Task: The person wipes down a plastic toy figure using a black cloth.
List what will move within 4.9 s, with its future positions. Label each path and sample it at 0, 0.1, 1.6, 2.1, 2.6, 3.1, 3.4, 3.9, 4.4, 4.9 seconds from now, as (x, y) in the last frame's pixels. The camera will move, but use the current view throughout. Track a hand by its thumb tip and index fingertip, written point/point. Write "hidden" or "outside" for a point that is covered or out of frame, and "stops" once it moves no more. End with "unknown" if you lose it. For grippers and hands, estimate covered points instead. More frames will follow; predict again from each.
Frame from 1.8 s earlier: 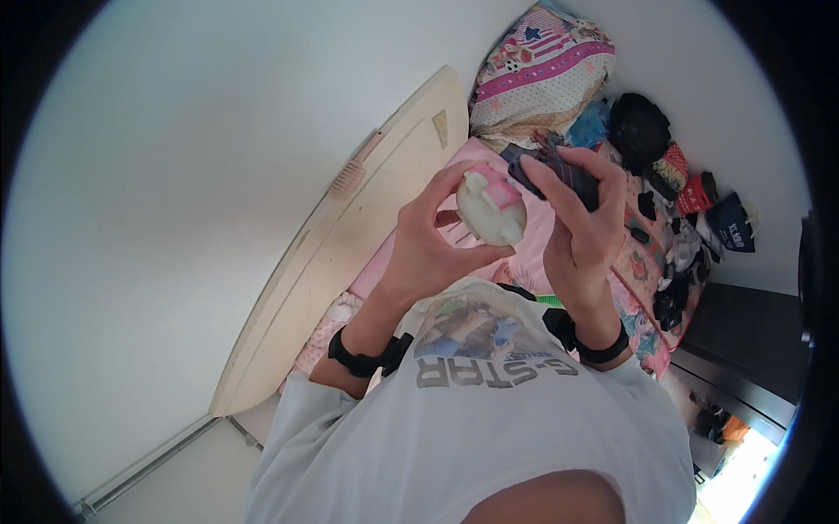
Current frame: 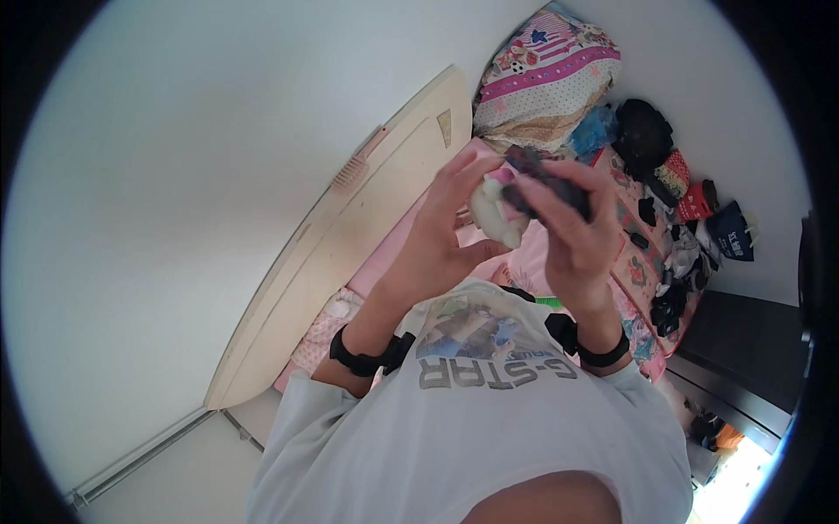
Hello Kitty plastic toy figure: (493, 208) (490, 209) (490, 221) (487, 209) (486, 219) (477, 213) (479, 212) (489, 207) (478, 195) (472, 198)
black cloth: (547, 190) (538, 191) (546, 178) (541, 204) (530, 192) (528, 211) (529, 214) (547, 184) (534, 209) (544, 200)
left hand: (498, 243)/(488, 159) (509, 253)/(496, 165) (503, 256)/(488, 187) (521, 270)/(466, 158) (511, 274)/(475, 165) (507, 266)/(473, 168) (506, 266)/(479, 170) (500, 243)/(471, 158) (497, 229)/(465, 156) (461, 216)/(460, 153)
right hand: (561, 207)/(536, 174) (545, 215)/(512, 189) (544, 204)/(521, 188) (540, 234)/(513, 213) (522, 222)/(496, 198) (517, 241)/(500, 225) (519, 247)/(504, 229) (550, 214)/(536, 180) (530, 234)/(500, 208) (543, 223)/(516, 196)

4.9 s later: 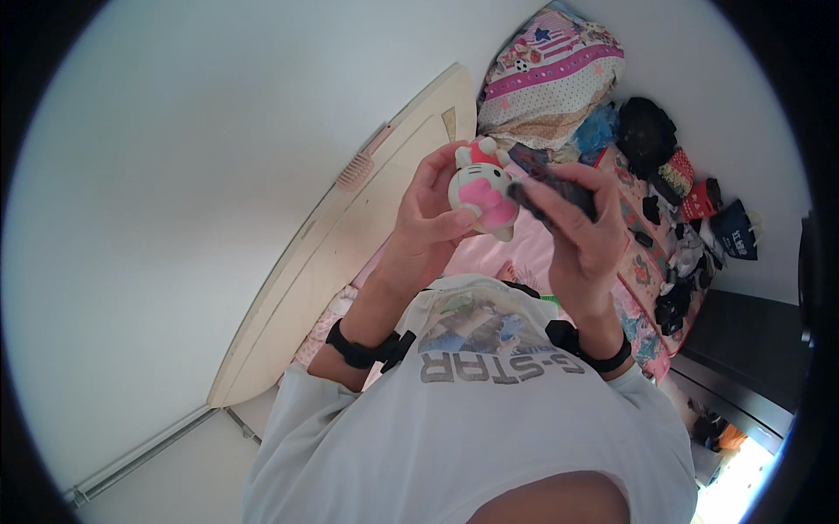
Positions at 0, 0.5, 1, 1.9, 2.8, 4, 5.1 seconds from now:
Hello Kitty plastic toy figure: (482, 189) (474, 191) (482, 207) (497, 237) (480, 209) (475, 202) (460, 205)
black cloth: (554, 191) (525, 203) (547, 187) (543, 164) (537, 208) (538, 238) (530, 224)
left hand: (473, 205)/(469, 144) (489, 232)/(462, 145) (503, 265)/(463, 149) (512, 285)/(475, 169) (497, 269)/(482, 152) (444, 250)/(476, 143) (443, 256)/(451, 138)
right hand: (553, 215)/(527, 186) (527, 223)/(498, 202) (551, 217)/(520, 193) (558, 193)/(517, 169) (532, 235)/(502, 214) (537, 265)/(501, 234) (529, 251)/(498, 211)

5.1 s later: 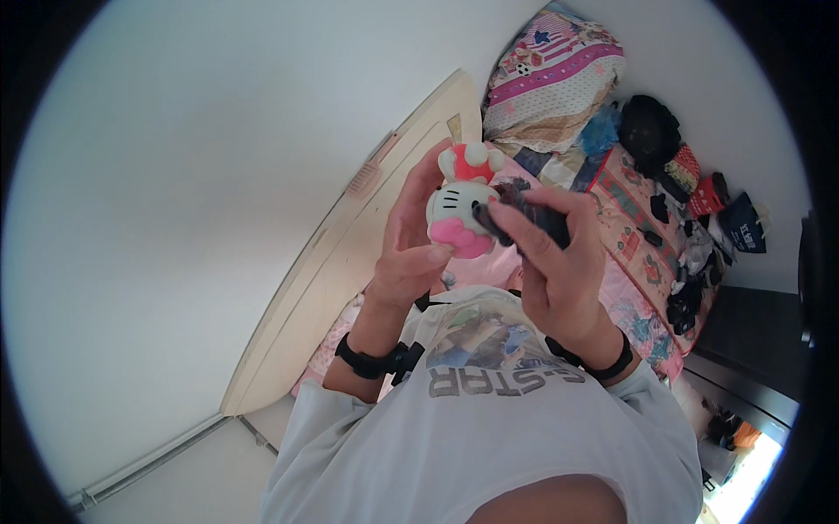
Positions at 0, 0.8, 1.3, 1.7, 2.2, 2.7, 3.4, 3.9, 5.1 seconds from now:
Hello Kitty plastic toy figure: (463, 202) (478, 199) (482, 211) (480, 221) (484, 252) (494, 253) (496, 255) (491, 257) (492, 207)
black cloth: (531, 217) (546, 207) (554, 192) (584, 189) (579, 175) (582, 187) (576, 203) (561, 211) (556, 187)
left hand: (447, 249)/(452, 139) (466, 248)/(475, 141) (451, 253)/(478, 146) (440, 265)/(475, 147) (440, 287)/(496, 178) (453, 284)/(504, 183) (455, 288)/(514, 185) (429, 287)/(502, 207) (464, 220)/(497, 152)
right hand: (532, 245)/(499, 205) (540, 237)/(512, 197) (557, 218)/(526, 186) (581, 212)/(559, 176) (574, 209)/(558, 187) (576, 219)/(557, 205) (574, 228)/(562, 217) (565, 223)/(540, 198) (558, 212)/(533, 174)

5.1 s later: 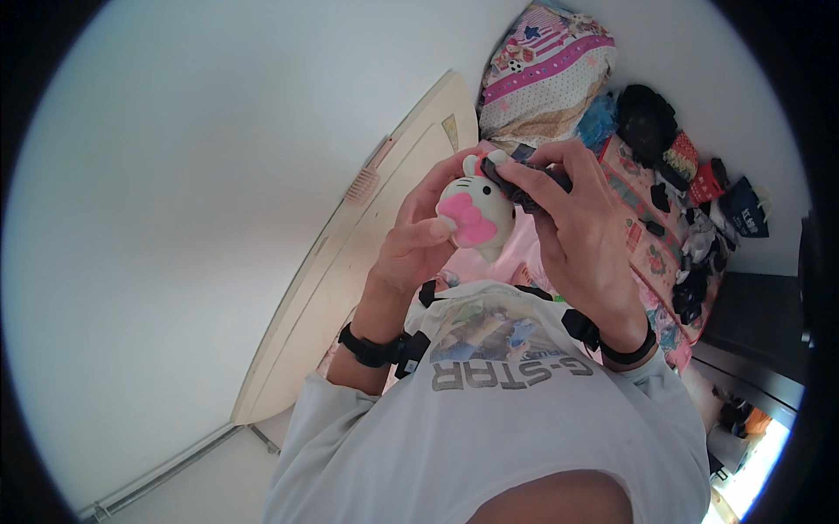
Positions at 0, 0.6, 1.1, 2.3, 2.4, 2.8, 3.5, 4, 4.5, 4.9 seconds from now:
Hello Kitty plastic toy figure: (476, 207) (476, 196) (465, 178) (441, 174) (445, 174) (462, 168) (470, 179) (479, 205) (464, 186) (465, 199)
black cloth: (537, 183) (557, 214) (539, 222) (513, 231) (514, 229) (538, 213) (546, 205) (536, 212) (553, 189) (551, 199)
left hand: (447, 221)/(481, 152) (467, 221)/(469, 147) (492, 214)/(439, 142) (491, 219)/(410, 142) (489, 215)/(414, 143) (467, 195)/(431, 136) (471, 223)/(454, 133) (456, 213)/(482, 160) (402, 170)/(469, 150) (376, 178)/(485, 147)
right hand: (542, 208)/(513, 172) (561, 238)/(522, 210) (551, 232)/(515, 195) (531, 246)/(503, 205) (534, 245)/(506, 205) (554, 229)/(521, 180) (555, 232)/(514, 197) (548, 239)/(509, 214) (569, 199)/(539, 162) (564, 208)/(534, 164)

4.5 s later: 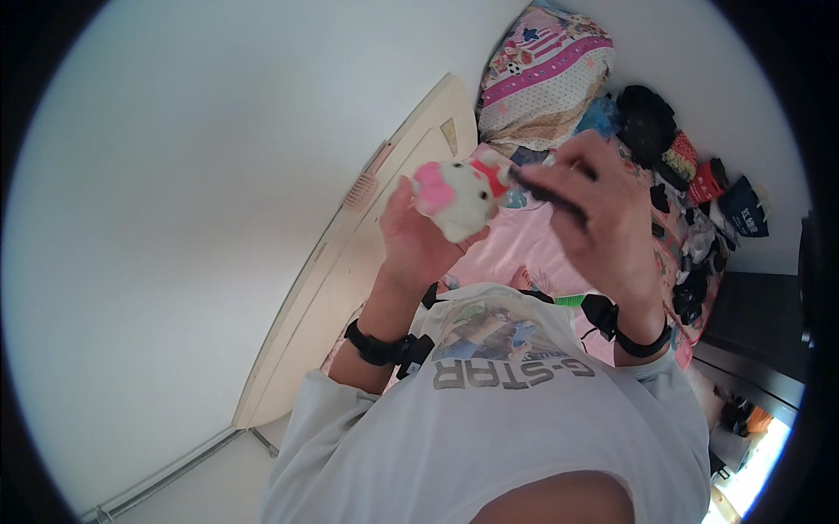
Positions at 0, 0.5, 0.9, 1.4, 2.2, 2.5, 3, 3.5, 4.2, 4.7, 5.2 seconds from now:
Hello Kitty plastic toy figure: (463, 194) (464, 208) (487, 205) (488, 210) (484, 212) (469, 216) (483, 222) (466, 169) (476, 163) (475, 144) (470, 148)
black cloth: (551, 196) (548, 207) (548, 214) (570, 208) (554, 228) (591, 206) (571, 220) (593, 191) (543, 200) (511, 203) (524, 207)
left hand: (402, 179)/(467, 158) (377, 188)/(483, 155) (457, 227)/(494, 145) (445, 231)/(492, 142) (441, 229)/(489, 145) (357, 189)/(485, 160) (420, 180)/(519, 171) (423, 141)/(509, 139) (412, 139)/(497, 131) (384, 148)/(471, 114) (388, 153)/(478, 110)
right hand: (566, 207)/(536, 171) (561, 216)/(532, 174) (553, 225)/(535, 183) (581, 212)/(558, 172) (567, 237)/(540, 193) (616, 219)/(582, 190) (602, 226)/(559, 203) (601, 193)/(577, 147) (542, 201)/(531, 159) (500, 230)/(483, 166) (514, 223)/(500, 158)

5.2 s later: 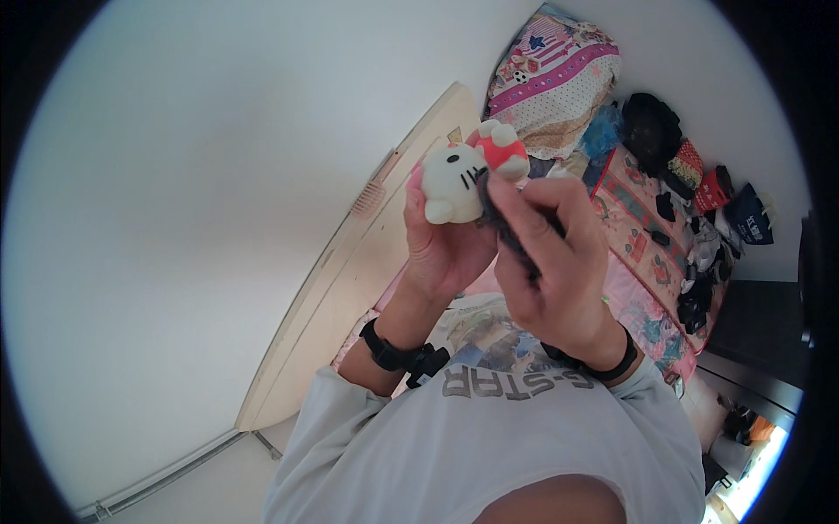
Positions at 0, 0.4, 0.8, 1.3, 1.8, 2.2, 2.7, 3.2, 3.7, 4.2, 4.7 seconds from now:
Hello Kitty plastic toy figure: (468, 173) (479, 176) (478, 179) (482, 171) (483, 167) (485, 179) (490, 176) (481, 182) (476, 187) (489, 182) (489, 175)
black cloth: (516, 233) (531, 223) (535, 239) (541, 233) (583, 230) (536, 230) (585, 239) (544, 239) (542, 254) (547, 237) (591, 214)
left hand: (389, 178)/(477, 135) (411, 184)/(484, 131) (435, 196)/(481, 129) (470, 188)/(475, 128) (470, 177)/(481, 121) (508, 206)/(484, 143) (462, 179)/(494, 135) (499, 193)/(486, 151) (449, 191)/(488, 148) (491, 192)/(494, 148) (413, 152)/(496, 143)
right hand: (508, 247)/(494, 188) (535, 232)/(524, 173) (539, 247)/(516, 197) (554, 242)/(523, 204) (586, 231)/(559, 198) (565, 241)/(524, 211) (592, 230)/(572, 192) (565, 249)/(523, 212) (562, 258)/(526, 229) (567, 247)/(531, 216) (595, 216)/(570, 165)

